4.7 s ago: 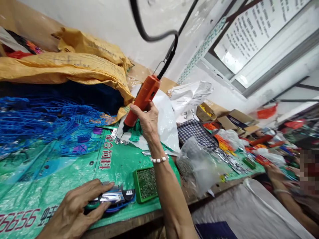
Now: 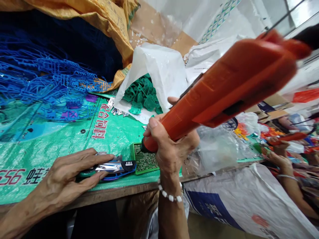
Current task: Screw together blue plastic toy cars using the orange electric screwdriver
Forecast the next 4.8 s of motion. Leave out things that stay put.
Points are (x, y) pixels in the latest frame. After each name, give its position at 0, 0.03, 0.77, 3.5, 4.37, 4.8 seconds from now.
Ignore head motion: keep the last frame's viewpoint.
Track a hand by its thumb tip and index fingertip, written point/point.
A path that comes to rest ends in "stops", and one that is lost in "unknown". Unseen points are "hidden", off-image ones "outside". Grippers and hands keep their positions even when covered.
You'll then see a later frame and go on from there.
orange electric screwdriver: (219, 92) (228, 86) (223, 88) (203, 106) (191, 100) (179, 92)
blue plastic toy car: (109, 169) (109, 169) (111, 168) (109, 168) (112, 167) (115, 167)
left hand: (106, 173)/(113, 157) (106, 173)/(113, 157) (108, 165)/(118, 157) (108, 167)/(114, 157) (111, 165)/(119, 157) (113, 165)/(118, 158)
right hand: (152, 114)/(162, 111) (152, 114)/(162, 111) (128, 112)/(172, 72) (153, 120)/(162, 115) unknown

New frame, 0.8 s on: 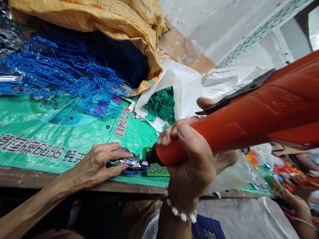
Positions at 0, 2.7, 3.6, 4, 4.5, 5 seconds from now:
orange electric screwdriver: (249, 118) (226, 127) (217, 121) (209, 115) (201, 117) (216, 115)
right hand: (178, 122)/(210, 99) (175, 129)/(182, 126) unknown

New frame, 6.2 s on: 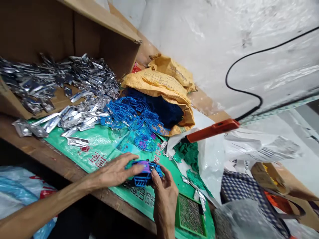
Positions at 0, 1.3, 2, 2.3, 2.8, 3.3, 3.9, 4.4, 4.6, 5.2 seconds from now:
blue plastic toy car: (143, 171) (129, 166) (126, 171) (127, 173) (127, 170) (127, 169) (128, 168) (130, 164) (128, 162) (127, 163)
silver toy car side panel: (78, 141) (135, 145) (131, 177) (139, 173) (139, 174) (138, 171) (141, 176) (135, 174) (136, 172) (148, 167)
left hand: (143, 168)/(141, 162) (136, 162)/(134, 158) (130, 165)/(130, 148) (131, 168)/(135, 151) (131, 169)/(131, 149) (128, 160)/(130, 147) (128, 161)/(131, 147) (130, 168)/(129, 147) (131, 171)/(127, 146) (128, 161)/(125, 146)
right hand: (154, 168)/(157, 163) (131, 149)/(134, 138) (139, 180)/(133, 177) (135, 173)/(142, 162) (138, 170)/(138, 169) (140, 168)/(140, 161) (143, 171)/(146, 161) (137, 172)/(147, 155) (136, 170)/(145, 155) (149, 166)/(153, 170)

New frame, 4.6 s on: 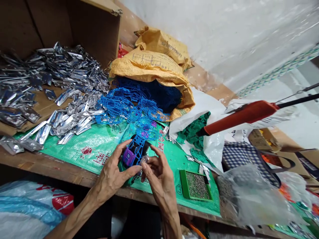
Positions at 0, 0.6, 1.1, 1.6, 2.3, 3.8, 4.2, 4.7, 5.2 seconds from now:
blue plastic toy car: (134, 156) (133, 157) (132, 156) (133, 159) (135, 162) (135, 162) (135, 164) stops
silver toy car side panel: (144, 165) (154, 158) (147, 163) (139, 166) (143, 161) (140, 164) (139, 164) (139, 165) (139, 166)
left hand: (138, 164)/(130, 141) (133, 155)/(128, 141) (134, 155)/(128, 141) (135, 155)/(129, 142) (137, 157)/(133, 145) (139, 163)/(132, 145) (139, 164)/(135, 149) stops
right hand: (143, 163)/(149, 147) (155, 157)/(159, 159) (145, 162)/(144, 161) (143, 165)/(145, 159) (145, 162)/(150, 156) (143, 170)/(156, 157) (143, 173)/(143, 162) (145, 174)/(140, 155) (143, 173)/(143, 153)

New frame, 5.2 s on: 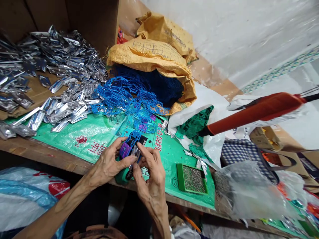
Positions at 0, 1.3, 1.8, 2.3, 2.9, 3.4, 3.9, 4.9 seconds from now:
blue plastic toy car: (130, 155) (146, 159) (157, 178) (157, 178) (160, 178) (159, 177) (160, 177) (163, 172)
silver toy car side panel: (135, 157) (146, 168) (159, 177) (160, 180) (160, 182) (161, 182) (164, 181) (164, 172)
left hand: (136, 156)/(131, 139) (148, 165)/(152, 153) (164, 175)/(163, 160) (168, 178)/(165, 168) (168, 181)/(163, 170) (170, 182)/(165, 171) (170, 176)/(165, 176) (156, 175)/(170, 167)
right hand: (139, 163)/(138, 143) (159, 162)/(157, 151) (164, 183)/(169, 170) (164, 183)/(170, 175) (168, 182)/(169, 179) (166, 185)/(169, 177) (167, 182)/(169, 175) (205, 169)/(207, 161)

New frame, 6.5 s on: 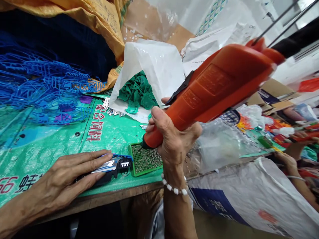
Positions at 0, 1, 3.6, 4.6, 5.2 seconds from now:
orange electric screwdriver: (207, 90) (195, 90) (195, 93) hidden hidden
left hand: (98, 175)/(112, 157) (98, 176)/(114, 157) (102, 171)/(115, 156) (106, 168)/(118, 155) (107, 168)/(119, 155)
right hand: (152, 107)/(161, 103) (147, 107)/(161, 101) (155, 99)/(162, 95) unknown

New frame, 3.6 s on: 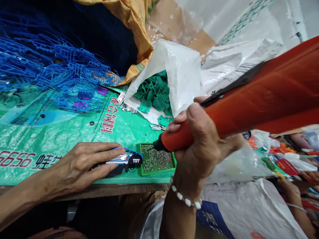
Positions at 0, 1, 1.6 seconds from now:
left hand: (112, 163)/(126, 151) (118, 161)/(129, 150) (118, 161)/(129, 150)

